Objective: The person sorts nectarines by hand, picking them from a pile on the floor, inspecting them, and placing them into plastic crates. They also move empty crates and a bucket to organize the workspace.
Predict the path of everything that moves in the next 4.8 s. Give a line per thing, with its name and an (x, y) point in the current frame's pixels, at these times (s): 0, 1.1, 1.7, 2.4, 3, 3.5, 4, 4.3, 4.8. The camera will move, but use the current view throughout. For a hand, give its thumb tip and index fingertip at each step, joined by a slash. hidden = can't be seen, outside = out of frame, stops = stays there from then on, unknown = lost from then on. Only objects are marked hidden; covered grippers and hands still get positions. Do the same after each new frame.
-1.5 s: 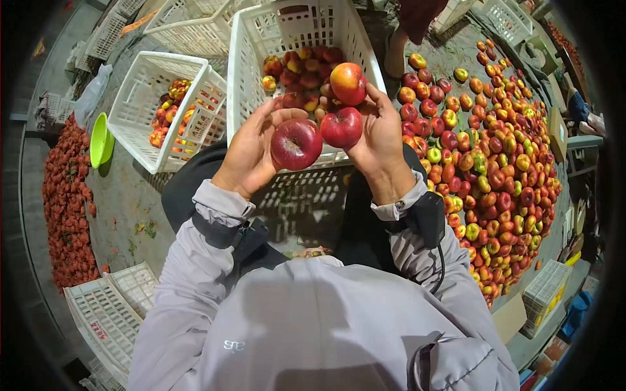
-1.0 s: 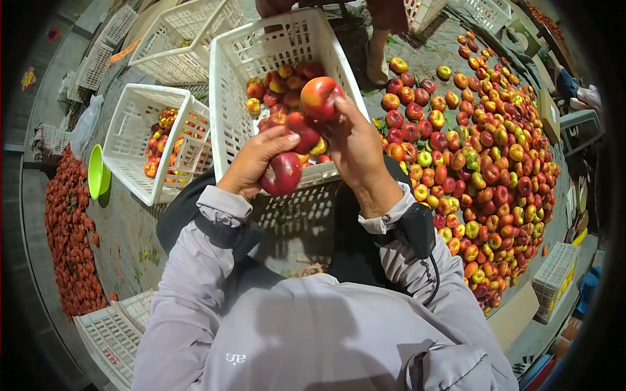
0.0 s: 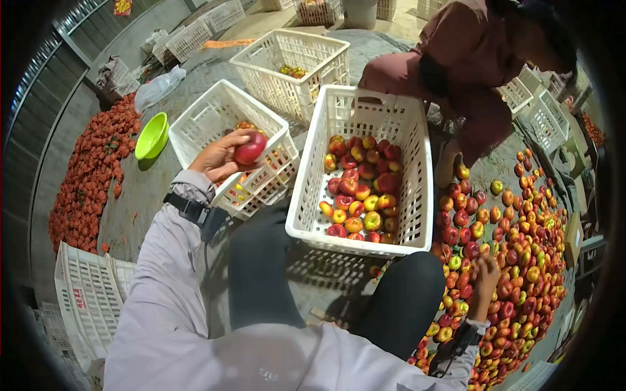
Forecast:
red and yellow nectarine: hidden hidden hidden hidden hidden hidden (451, 284) (448, 293) (468, 279)
right hand: (479, 260)/(480, 256) (430, 339)/(431, 339) (445, 324)/(447, 322) (484, 278)/(484, 279) (467, 286)/(478, 276) (441, 301)/(456, 295) (441, 288)/(443, 282) (452, 289)/(457, 289) (454, 309)/(461, 307)

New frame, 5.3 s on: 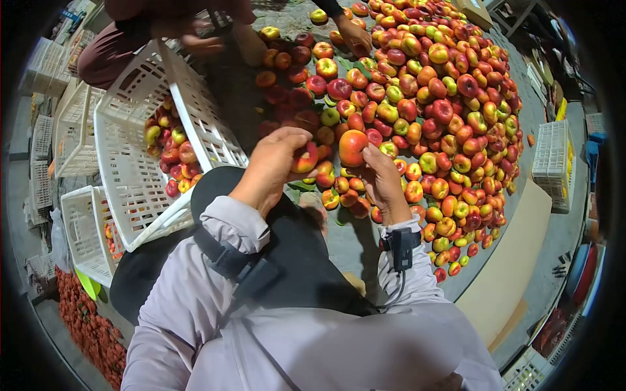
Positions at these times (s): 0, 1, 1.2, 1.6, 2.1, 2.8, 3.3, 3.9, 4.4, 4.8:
red and yellow nectarine: (303, 156) (286, 143) (280, 142) (289, 149) (157, 156) hidden hidden hidden hidden hidden
yellow-orange nectarine: (353, 148) (265, 118) (258, 119) (272, 121) (145, 138) hidden hidden hidden hidden hidden
large red nectarine with an orange side: hidden (350, 146) (344, 147) (341, 138) (346, 142) (234, 117) (226, 121) (251, 139) (251, 172) (243, 169)
large red and yellow nectarine: hidden hidden hidden hidden hidden hidden (287, 130) (304, 123) (314, 123) (246, 113)
left hand: (305, 135)/(312, 135) (247, 96)/(267, 103) (241, 100)/(262, 105) (257, 100)/(274, 105) (134, 127)/(151, 127) (224, 112)/(241, 102) (197, 119)/(225, 110) (214, 117)/(242, 111) (243, 127)/(258, 118) (226, 117)/(245, 120)
right hand: (367, 149)/(353, 140) (357, 134)/(348, 142) (356, 136)/(344, 140) (355, 128)/(337, 130) (336, 158)/(342, 132) (270, 141)/(264, 77) (273, 152)/(270, 143) (292, 135)/(295, 134) (336, 105)/(306, 114) (308, 55)/(287, 68)

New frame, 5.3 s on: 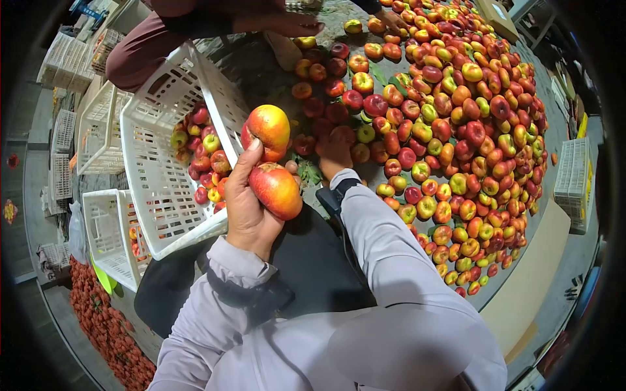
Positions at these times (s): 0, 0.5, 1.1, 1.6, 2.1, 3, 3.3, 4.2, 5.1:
large red nectarine with an orange side: (276, 191) (280, 193) (286, 194) (288, 193) (294, 193) (297, 200) (300, 200) (109, 233) hidden
large red and yellow nectarine: (267, 132) (271, 135) (280, 135) (283, 134) (291, 135) (294, 140) (297, 141) (90, 206) hidden
dark purple-red nectarine: (341, 136) (375, 156) (380, 170) (365, 176) (405, 156) (379, 152) (375, 142) (385, 180) (190, 193)
red nectarine: hidden hidden hidden hidden hidden (393, 143) (394, 140) (384, 152) (159, 173)
left hand: (251, 143)/(269, 135) (252, 144)/(274, 131) (265, 142)/(286, 134) (266, 142)/(285, 134) (283, 146)/(289, 132) (277, 142)/(299, 132) (280, 141)/(302, 132) (83, 210)/(96, 199) (93, 226)/(100, 218)
right hand: (322, 151)/(324, 140) (383, 148)/(365, 142) (387, 160)/(379, 158) (371, 158)/(365, 157) (401, 162)/(407, 146) (375, 149)/(385, 149) (369, 141)/(377, 144) (387, 152)/(384, 148) (157, 184)/(163, 171)

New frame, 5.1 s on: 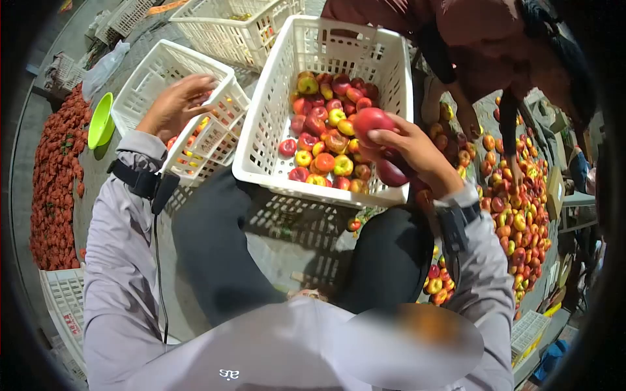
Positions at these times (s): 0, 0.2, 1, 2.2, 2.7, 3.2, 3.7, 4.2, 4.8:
dark purple-red nectarine: (392, 171) (365, 167) hidden hidden hidden hidden hidden hidden hidden
red nectarine: (373, 126) (343, 147) hidden hidden hidden hidden hidden hidden hidden
yellow and red nectarine: hidden hidden (429, 284) (471, 247) (470, 249) (479, 255) (485, 255) (481, 259) (461, 266)
yellow nectarine: hidden hidden hidden (433, 249) (482, 258) (494, 244) (499, 243) (493, 248) (478, 254)
yellow-orange nectarine: hidden hidden hidden hidden hidden (430, 283) (430, 283) (434, 275) (465, 275)
left hand: (205, 78)/(214, 79) (306, 127)/(314, 120) (498, 267)/(494, 269) (483, 239)/(481, 236) (483, 259)/(475, 246) (498, 242)/(491, 238) (500, 237)/(496, 235) (500, 230)/(496, 235) (486, 245)/(479, 250)
right hand: (373, 135)/(366, 123) (354, 145)/(357, 132) (420, 287)/(420, 285) (429, 245)/(432, 242) (485, 266)/(481, 249) (415, 264)/(411, 260) (446, 263)/(449, 259) (425, 269)/(427, 269) (464, 273)/(456, 263)

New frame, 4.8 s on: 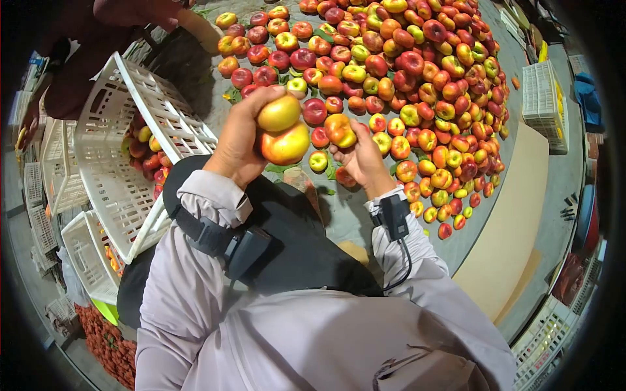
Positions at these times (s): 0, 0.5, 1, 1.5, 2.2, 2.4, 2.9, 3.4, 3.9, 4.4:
yellow and red nectarine: (285, 143) (291, 151) (283, 133) (206, 125) (149, 208) hidden hidden hidden hidden hidden
yellow nectarine: (278, 111) (290, 117) (273, 101) (176, 98) (143, 193) (144, 193) hidden hidden hidden hidden
yellow-orange nectarine: (339, 130) (324, 113) (307, 89) (203, 72) hidden hidden hidden hidden hidden hidden
crimson nectarine: (360, 132) (362, 131) (373, 139) (396, 146) (386, 127) (326, 100) (107, 193) hidden hidden hidden
orange-red nectarine: hidden hidden hidden hidden (385, 105) (320, 73) (89, 161) hidden hidden hidden
orange nectarine: hidden hidden hidden hidden hidden hidden hidden (407, 170) (406, 166) (150, 117)
left hand: (278, 89)/(299, 95) (291, 93)/(302, 103) (268, 79)/(283, 85) (157, 84)/(188, 77) (136, 187)/(140, 180) (130, 187)/(132, 181) (83, 177)/(107, 158) (131, 196)/(129, 196) (295, 150)/(297, 126) (152, 118)/(155, 105)
right hand: (355, 121)/(334, 122) (366, 121)/(370, 116) (390, 131)/(371, 121) (397, 126)/(400, 119) (377, 105)/(382, 96) (325, 65)/(313, 68) (94, 182)/(90, 144) (385, 195)/(391, 185) (393, 164)/(405, 161) (410, 199)/(416, 184)

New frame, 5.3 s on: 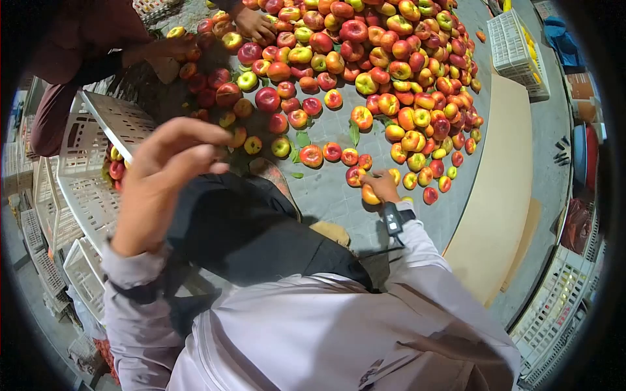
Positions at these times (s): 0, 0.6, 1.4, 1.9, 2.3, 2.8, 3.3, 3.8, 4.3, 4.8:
yellow and red nectarine: (373, 194) (299, 161) (218, 117) (123, 205) hidden hidden hidden hidden hidden hidden
flat orange-red nectarine: (311, 156) (311, 156) (311, 156) (307, 150) (317, 90) (253, 138) (258, 142) (262, 153) (281, 149) (266, 140)
orange nectarine: hidden hidden hidden hidden hidden (408, 115) (406, 116) (314, 108) (269, 115) (252, 101)
red nectarine with a yellow patch: hidden hidden hidden hidden hidden hidden hidden hidden (386, 101) (329, 93)
left hand: (204, 148)/(217, 135) (290, 137)/(299, 151) (201, 109)/(221, 93) (123, 199)/(126, 191) (122, 125)/(129, 106) (248, 105)/(258, 113) (252, 110)/(259, 116) (267, 117)/(274, 127) (262, 107)/(287, 116) (245, 93)/(270, 101)
right hand: (363, 175)/(372, 173) (305, 167)/(308, 140) (312, 69)/(296, 59) (307, 155)/(309, 140) (299, 98)/(312, 87) (394, 127)/(401, 111) (395, 126)/(396, 121) (326, 106)/(313, 110) (377, 102)/(390, 96) (349, 82)/(317, 83)

